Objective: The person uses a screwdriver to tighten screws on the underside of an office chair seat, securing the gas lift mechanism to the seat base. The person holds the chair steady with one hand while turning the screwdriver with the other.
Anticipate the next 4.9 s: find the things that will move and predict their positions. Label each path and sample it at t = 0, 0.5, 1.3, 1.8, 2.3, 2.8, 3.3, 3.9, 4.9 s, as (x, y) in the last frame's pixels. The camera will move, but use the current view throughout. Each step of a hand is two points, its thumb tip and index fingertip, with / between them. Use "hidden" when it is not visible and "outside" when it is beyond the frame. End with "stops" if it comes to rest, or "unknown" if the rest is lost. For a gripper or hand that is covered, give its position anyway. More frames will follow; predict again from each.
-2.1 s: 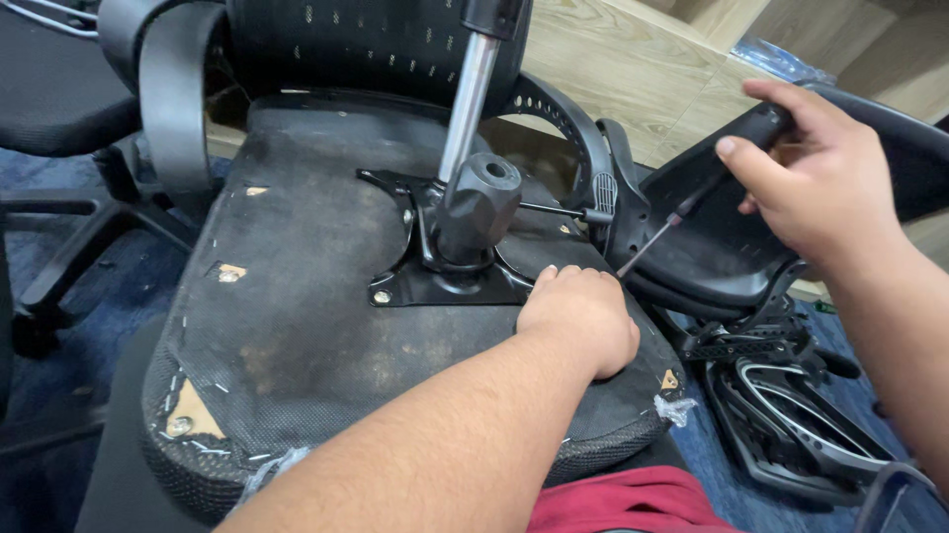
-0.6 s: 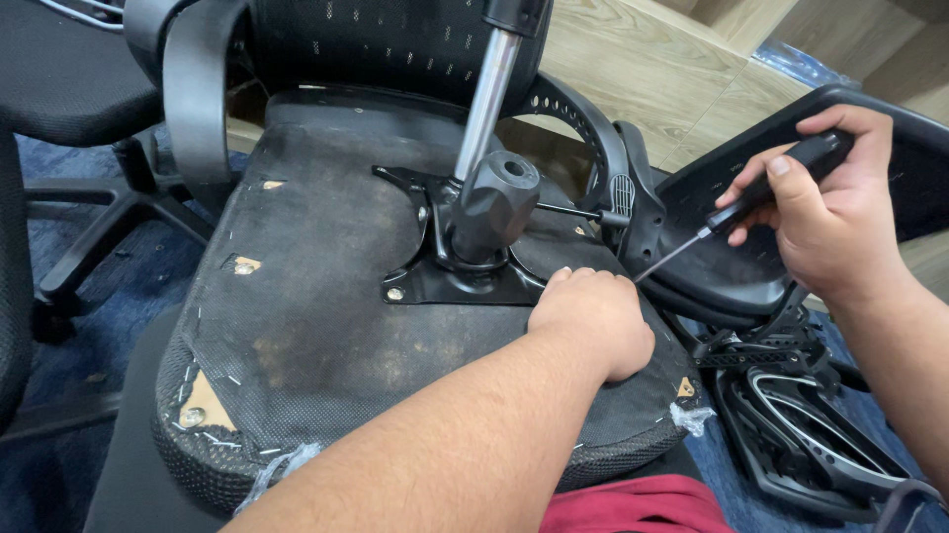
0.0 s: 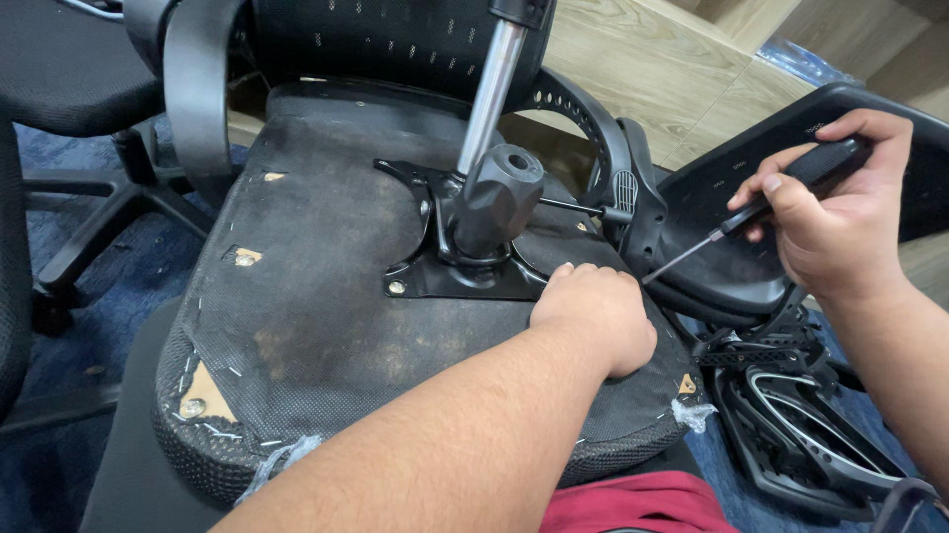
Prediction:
black-handled screwdriver: (749, 215) (748, 211) (734, 199) (726, 191) stops
right hand: (769, 173)/(835, 142) (770, 175)/(833, 143) (800, 154)/(800, 118) (762, 145)/(791, 97) (787, 148)/(816, 109) (815, 139)/(826, 126) (818, 139)/(815, 112) (786, 137)/(811, 106) (814, 154)/(808, 124)

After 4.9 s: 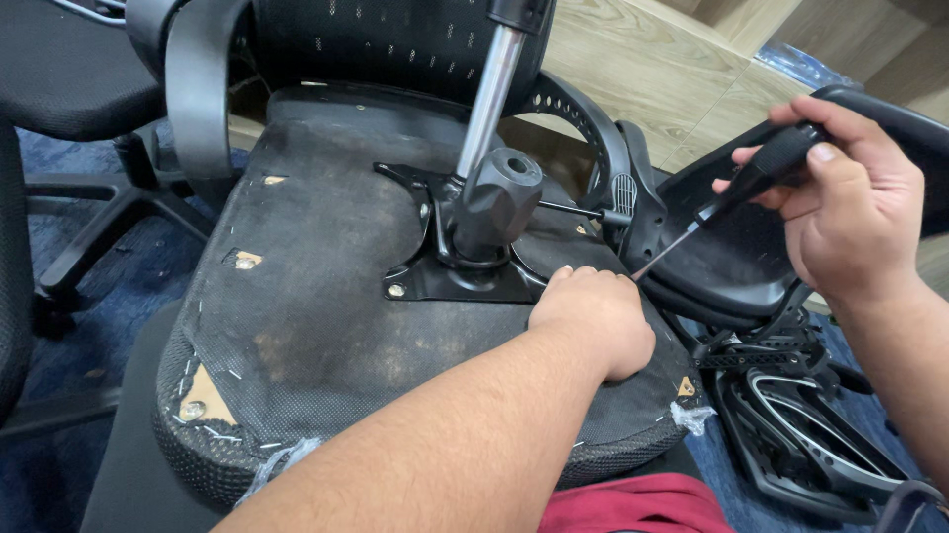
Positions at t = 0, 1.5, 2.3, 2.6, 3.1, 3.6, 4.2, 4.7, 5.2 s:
right hand: (812, 158)/(806, 128) (809, 159)/(803, 117) (804, 148)/(806, 116) (827, 160)/(826, 133) (797, 152)/(805, 119) (784, 160)/(803, 132) (807, 160)/(808, 136) (787, 162)/(793, 134) (799, 158)/(815, 129)

